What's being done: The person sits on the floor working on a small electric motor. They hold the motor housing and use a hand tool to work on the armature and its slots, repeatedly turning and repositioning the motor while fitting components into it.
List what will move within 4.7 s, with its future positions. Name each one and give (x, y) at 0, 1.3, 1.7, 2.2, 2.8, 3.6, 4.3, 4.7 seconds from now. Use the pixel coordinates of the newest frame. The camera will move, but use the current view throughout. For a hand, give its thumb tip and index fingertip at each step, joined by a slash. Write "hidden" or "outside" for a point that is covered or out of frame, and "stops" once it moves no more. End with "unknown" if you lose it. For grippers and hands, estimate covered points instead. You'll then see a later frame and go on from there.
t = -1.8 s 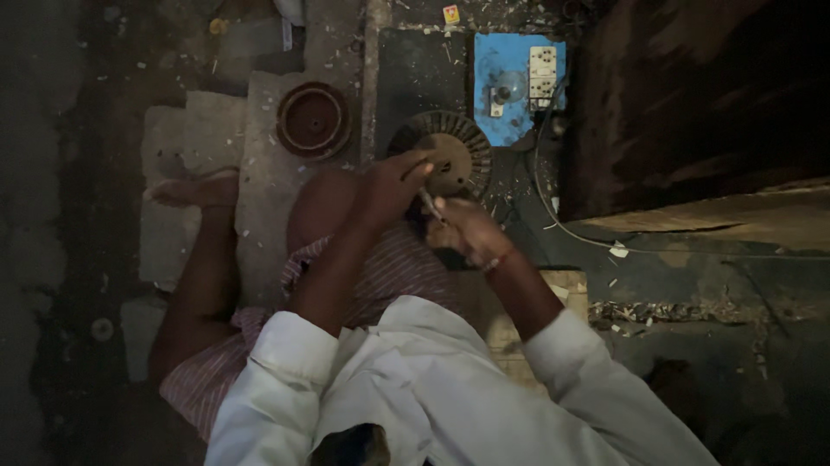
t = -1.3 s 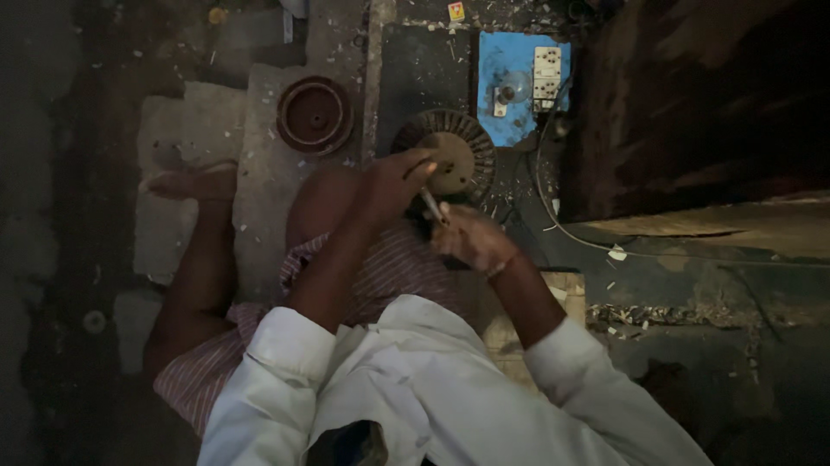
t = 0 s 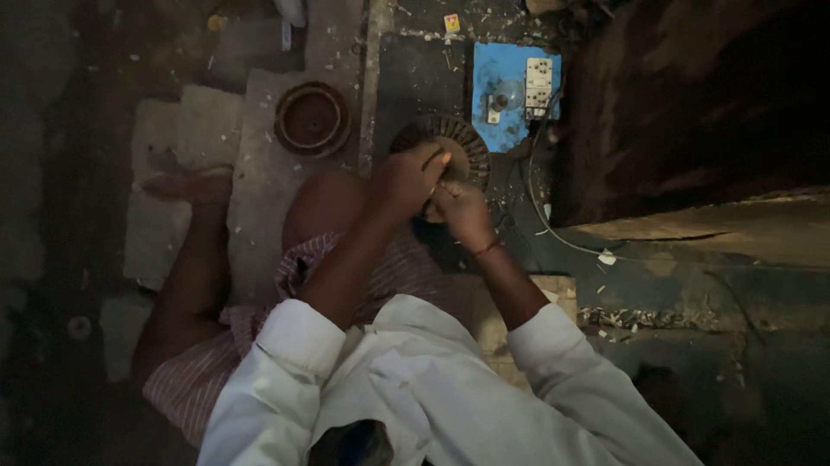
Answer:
left hand: (446, 158)/(438, 149) (436, 155)/(428, 144) (436, 155)/(429, 143) (438, 160)/(427, 147) stops

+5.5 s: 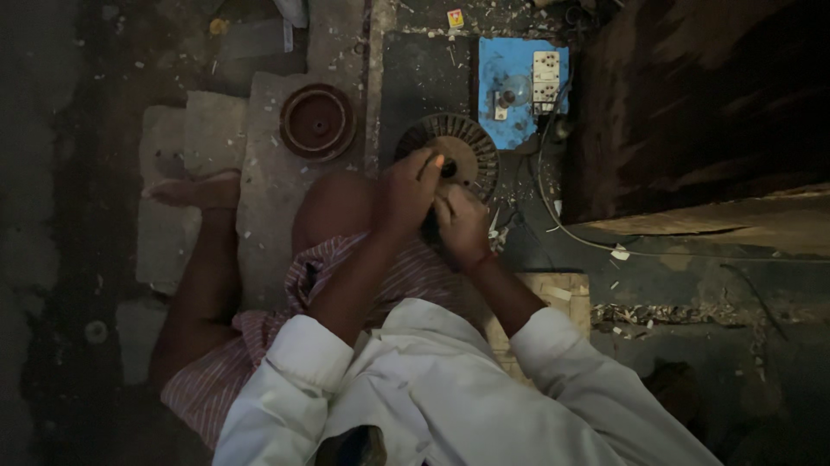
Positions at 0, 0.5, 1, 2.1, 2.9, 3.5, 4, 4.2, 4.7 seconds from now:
right hand: (436, 196)/(442, 194) (443, 188)/(438, 191) (449, 184)/(446, 185) (438, 202)/(437, 187) (448, 184)/(440, 183) (444, 191)/(440, 183) (439, 202)/(434, 182) (444, 209)/(437, 182) (435, 198)/(435, 193)

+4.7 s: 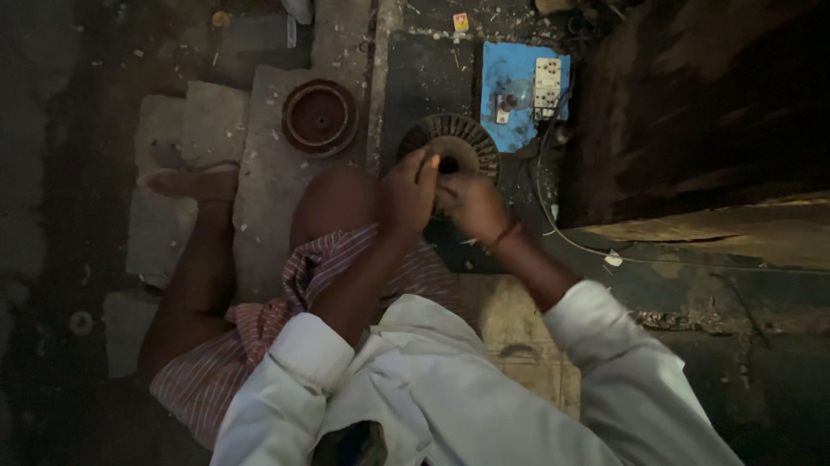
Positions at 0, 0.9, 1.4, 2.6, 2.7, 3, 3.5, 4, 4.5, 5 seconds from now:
left hand: (432, 161)/(428, 150) (431, 157)/(425, 149) (428, 157)/(421, 148) (433, 169)/(426, 155) (432, 162)/(425, 149) (435, 173)/(431, 156) (434, 170)/(428, 156) (437, 174)/(433, 156) (436, 170)/(431, 154) (434, 182)/(430, 162)
right hand: (438, 195)/(437, 190) (443, 200)/(439, 180) (438, 196)/(439, 184) (433, 197)/(439, 192) (435, 199)/(439, 191) (431, 200)/(429, 202) (434, 197)/(436, 189) (431, 200)/(440, 200) (431, 201)/(435, 191) (429, 200)/(429, 206)

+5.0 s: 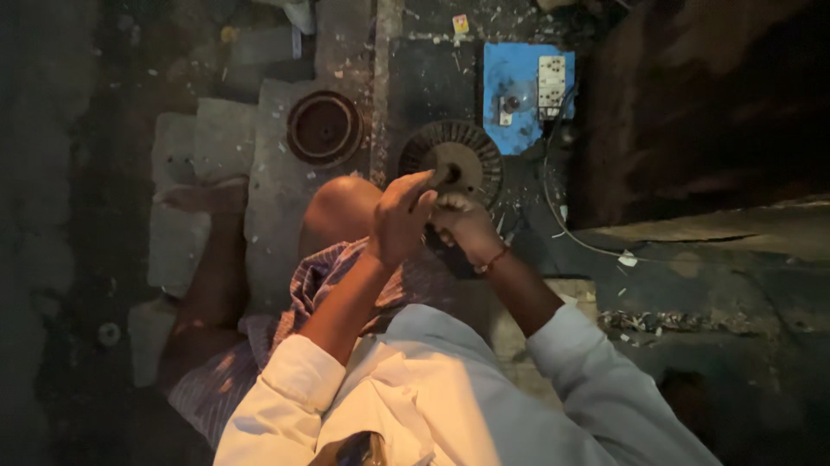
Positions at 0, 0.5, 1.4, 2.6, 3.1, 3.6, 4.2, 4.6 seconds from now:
slim metal hand tool: (440, 212) (461, 182) (461, 194) (463, 197) (459, 195) (455, 194) (458, 185) (475, 188)
left hand: (433, 192)/(429, 171) (459, 149)/(449, 132) (463, 162)/(461, 135) (460, 177)/(455, 151) (450, 172)/(449, 155) (455, 165)/(452, 142) (446, 176)/(446, 147) (475, 155)/(466, 132)
right hand: (431, 209)/(432, 214) (453, 184)/(459, 177) (463, 182)/(454, 191) (456, 199)/(449, 200) (453, 196)/(451, 183) (453, 202)/(450, 182) (454, 189)/(446, 183) (461, 190)/(459, 177)

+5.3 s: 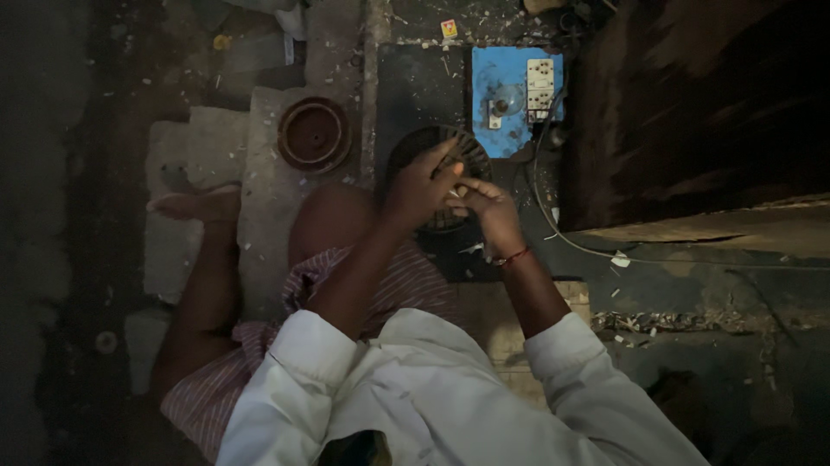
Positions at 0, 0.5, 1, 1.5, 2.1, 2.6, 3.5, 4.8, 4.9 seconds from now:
right hand: (463, 189)/(454, 183) (463, 187)/(455, 184) (468, 180)/(461, 180) (460, 187)/(454, 188) (453, 193)/(454, 186) (449, 196)/(445, 195) stops

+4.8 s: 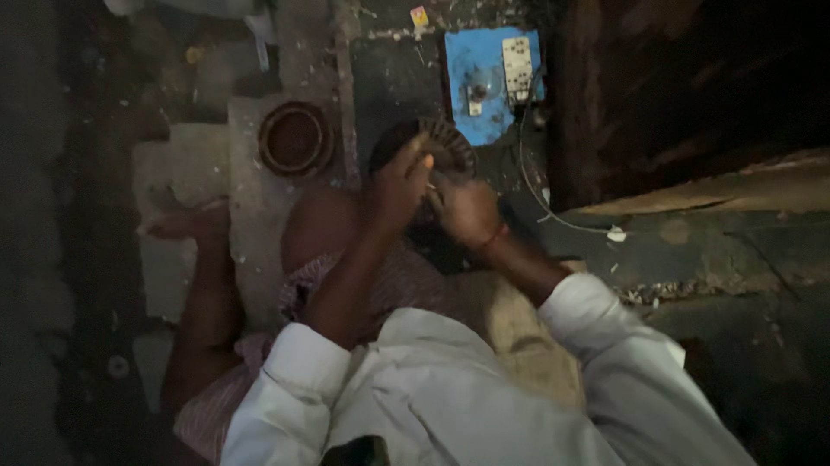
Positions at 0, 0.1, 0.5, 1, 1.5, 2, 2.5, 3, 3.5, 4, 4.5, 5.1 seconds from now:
left hand: (428, 163)/(425, 138) (433, 159)/(427, 130) (430, 168)/(426, 139) (436, 165)/(431, 136) (435, 163)/(431, 135) (432, 163)/(428, 134) (425, 183)/(428, 151) (423, 165)/(424, 137) (435, 156)/(427, 137) (433, 153)/(426, 136) (437, 155)/(430, 137) (435, 161)/(428, 142)
right hand: (431, 194)/(432, 180) (432, 195)/(433, 179) (426, 193)/(424, 194) (431, 194)/(432, 185) (436, 198)/(435, 182) (432, 193)/(432, 179) (422, 198)/(423, 206) (425, 192)/(426, 182) (436, 198)/(431, 184) (445, 211)/(435, 187) (450, 223)/(442, 190) (433, 208)/(427, 185)

